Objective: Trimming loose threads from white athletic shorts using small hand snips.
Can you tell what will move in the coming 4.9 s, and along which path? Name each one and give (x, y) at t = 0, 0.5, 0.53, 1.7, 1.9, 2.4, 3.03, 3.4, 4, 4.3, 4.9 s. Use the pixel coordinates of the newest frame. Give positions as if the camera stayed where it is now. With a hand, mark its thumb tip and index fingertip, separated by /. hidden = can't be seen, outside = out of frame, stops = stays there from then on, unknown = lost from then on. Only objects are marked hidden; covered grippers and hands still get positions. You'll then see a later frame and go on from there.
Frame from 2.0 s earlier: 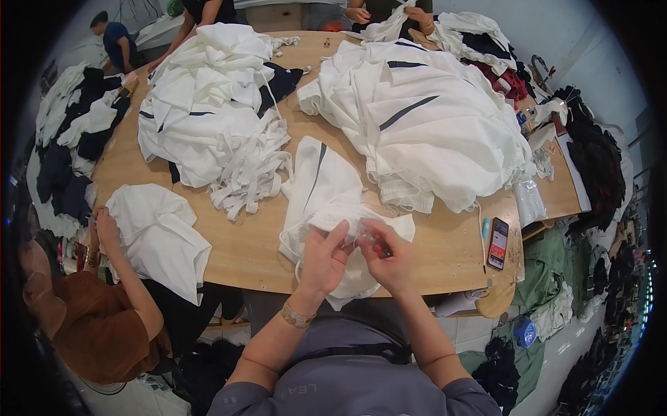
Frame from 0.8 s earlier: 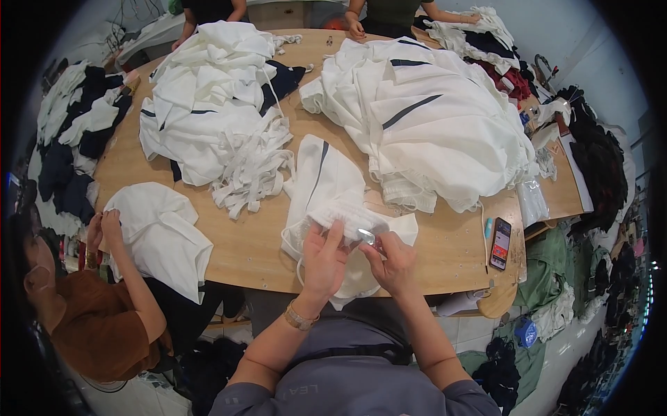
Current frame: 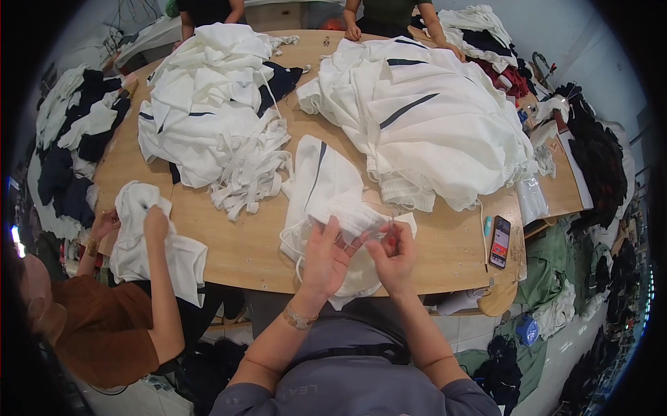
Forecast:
red-handled thread snips: (390, 240) (381, 262) (382, 256) (368, 256) (367, 256) (365, 254) (364, 248) (365, 250) (372, 239) stops
left hand: (334, 220)/(339, 207) (334, 221)/(339, 209) (333, 221)/(339, 210) (350, 230)/(344, 222) (354, 230)/(348, 224) (352, 231)/(346, 226) (345, 225)/(341, 222) (350, 230)/(342, 224) (336, 220)/(343, 213) stops
right hand: (373, 235)/(380, 233) (358, 263)/(366, 257) (361, 258)/(370, 254) (370, 243)/(373, 226) (371, 240)/(374, 224) (372, 246)/(372, 230) (371, 241)/(370, 224) (364, 246)/(368, 234) (360, 243)/(372, 238) stops

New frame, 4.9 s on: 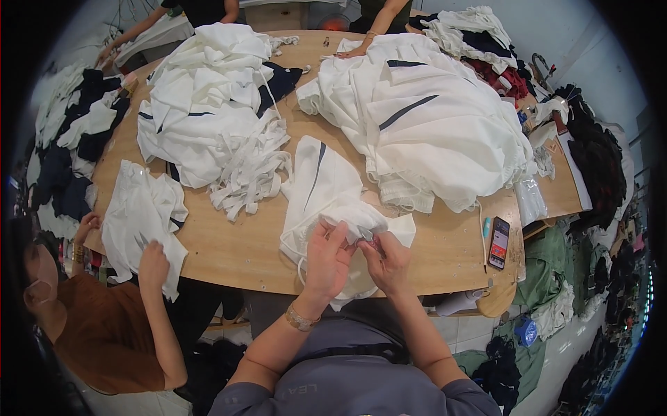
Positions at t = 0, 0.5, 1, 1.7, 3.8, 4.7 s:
white athletic shorts with navy stripe: (333, 208) (334, 209) (335, 208) (335, 208) (339, 219) (338, 221)
red-handled thread snips: (370, 239) (374, 252) (385, 241) (377, 244) (413, 205) (411, 209)
left hand: (338, 224)/(342, 211) (336, 225)/(343, 224) (338, 226)/(346, 221) (345, 222)/(344, 208) (327, 226)/(331, 226) (358, 233)/(350, 233)
right hand: (360, 243)/(373, 241) (361, 242)/(366, 234) (369, 233)/(378, 228) (368, 247)/(382, 247) (402, 207)/(404, 225) (392, 212)/(388, 220)

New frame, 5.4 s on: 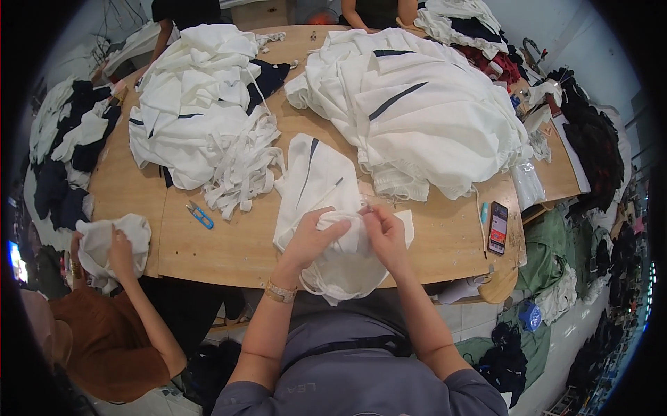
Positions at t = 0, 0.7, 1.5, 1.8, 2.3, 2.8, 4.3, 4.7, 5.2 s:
white athletic shorts with navy stripe: (333, 212) (331, 211) (331, 213) (330, 215) (329, 217) (330, 217) (346, 219) (354, 224) (353, 225)
red-handled thread snips: (370, 211) (371, 222) (381, 219) (398, 214) (378, 226) (374, 226) (437, 216) (469, 209) (441, 221)
left hand: (347, 222)/(349, 220) (347, 226)/(345, 227) (355, 228)/(351, 225) (350, 229)/(350, 225) (350, 232)/(350, 229) (353, 234)/(353, 230) (329, 233)/(311, 229) (301, 215)/(325, 217) (290, 208)/(287, 211)
right hand: (364, 216)/(360, 214) (366, 231)/(382, 229) (364, 225)/(366, 216) (387, 218)/(388, 220) (370, 236)/(386, 232) (367, 237)/(386, 233) (418, 211)/(419, 212) (452, 205)/(451, 207) (428, 213)/(431, 220)

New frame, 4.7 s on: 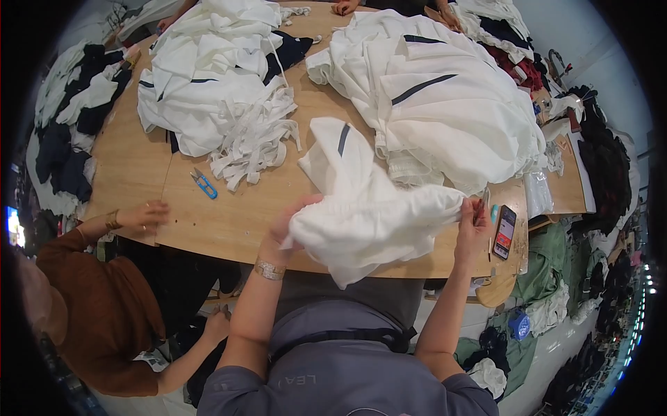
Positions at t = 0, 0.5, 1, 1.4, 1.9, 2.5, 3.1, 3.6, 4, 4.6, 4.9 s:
white athletic shorts with navy stripe: (365, 208) (360, 209) (370, 208) (363, 189) (361, 179) (357, 178) (350, 185) stops
red-handled thread snips: (483, 208) (451, 216) (462, 212) (447, 221) (392, 227) (389, 241) (394, 224) (383, 240) (400, 222) (383, 237) (379, 234)
left hand: (311, 193)/(336, 197) (299, 184)/(295, 187) (338, 230)/(335, 243) (298, 192)/(308, 191) (329, 190)/(325, 203) (318, 177)/(345, 164) (356, 222)/(364, 218) (362, 209)/(367, 195) (359, 214)/(369, 212) (356, 210)/(364, 223) (356, 212)/(367, 215)
right hand: (466, 201)/(464, 203) (438, 206)/(440, 213) (451, 203)/(452, 210) (438, 211)/(438, 218) (376, 221)/(386, 211) (374, 236)/(379, 227) (373, 217)/(378, 208) (367, 231)/(371, 229) (379, 217)/(380, 218) (376, 243)/(392, 242) (372, 243)/(390, 239)

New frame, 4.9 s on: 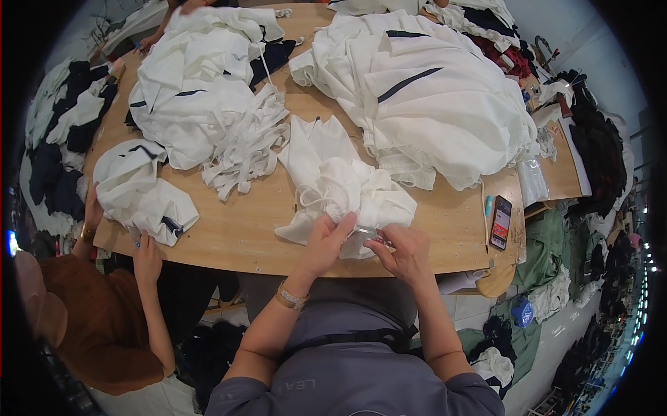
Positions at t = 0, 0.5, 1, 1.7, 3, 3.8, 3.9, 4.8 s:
red-handled thread snips: (374, 235) (377, 237) (383, 236) (390, 238) (354, 263) (375, 238) stops
left hand: (350, 214)/(361, 216) (349, 214)/(358, 217) (343, 214)/(354, 206) (296, 229)/(302, 225) (336, 208)/(350, 204) (344, 205)/(357, 198) stops
right hand: (368, 244)/(385, 240) (366, 242)/(386, 239) (368, 233)/(373, 231) (375, 233)/(383, 230) (352, 253)/(350, 239) (367, 245)/(391, 246) stops

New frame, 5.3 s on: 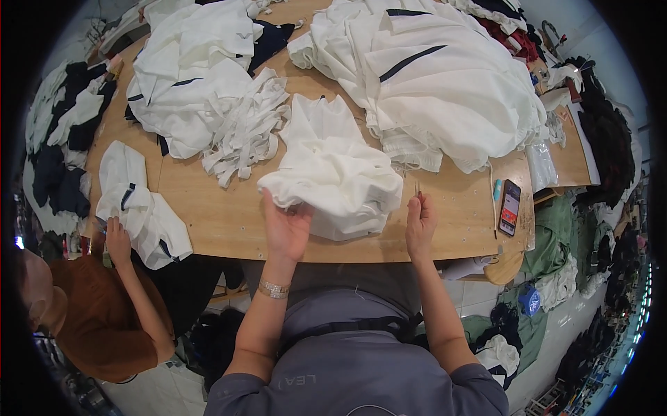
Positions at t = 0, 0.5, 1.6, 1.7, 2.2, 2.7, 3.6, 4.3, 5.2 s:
white athletic shorts with navy stripe: (333, 173) (328, 175) (322, 169) (322, 173) (321, 175) (318, 179) (319, 180) (319, 181) (310, 175)
red-handled thread snips: (419, 197) (420, 191) (392, 211) (381, 209) (395, 202) (380, 233) (370, 223) (385, 219) (365, 173)
left hand: (270, 188)/(291, 179) (262, 193)/(274, 180) (337, 195)/(337, 183) (336, 195)/(337, 185) (339, 193)/(338, 185) (335, 195)/(347, 183) (344, 196)/(341, 180) (348, 199)/(342, 181) (279, 189)/(275, 173)
right hand: (409, 198)/(410, 203) (398, 193)/(399, 202) (365, 212)/(369, 199) (359, 212)/(363, 202) (369, 198)/(373, 197) (359, 228)/(364, 220) (365, 231)/(386, 226) (368, 226)/(390, 219) (352, 174)/(351, 167)

